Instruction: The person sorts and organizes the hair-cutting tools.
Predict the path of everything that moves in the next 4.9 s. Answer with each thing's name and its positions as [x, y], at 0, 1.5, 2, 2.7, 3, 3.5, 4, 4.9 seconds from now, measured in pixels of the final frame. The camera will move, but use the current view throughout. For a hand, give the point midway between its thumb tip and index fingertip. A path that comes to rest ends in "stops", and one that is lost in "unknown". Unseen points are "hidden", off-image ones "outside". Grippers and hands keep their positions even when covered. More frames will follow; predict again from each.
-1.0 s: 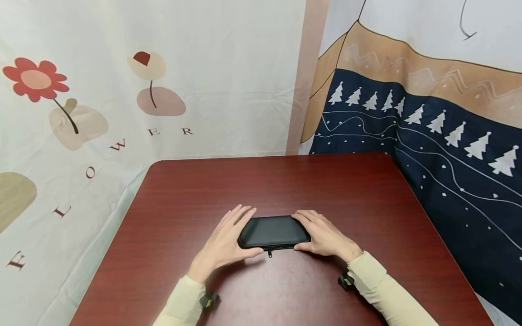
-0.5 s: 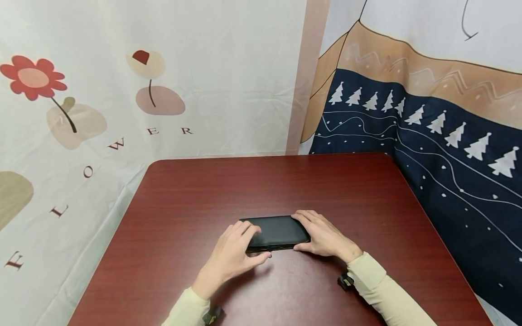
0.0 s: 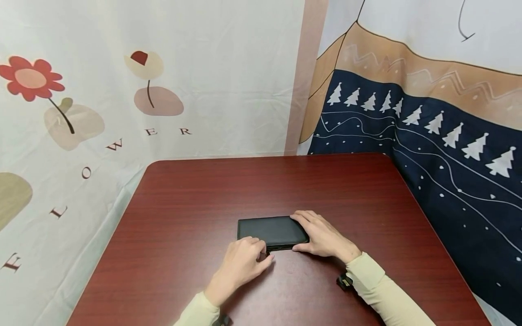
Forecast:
left hand: [258, 259] [258, 253] [255, 253] [243, 253] [238, 254] [233, 253] [228, 248] [224, 234]

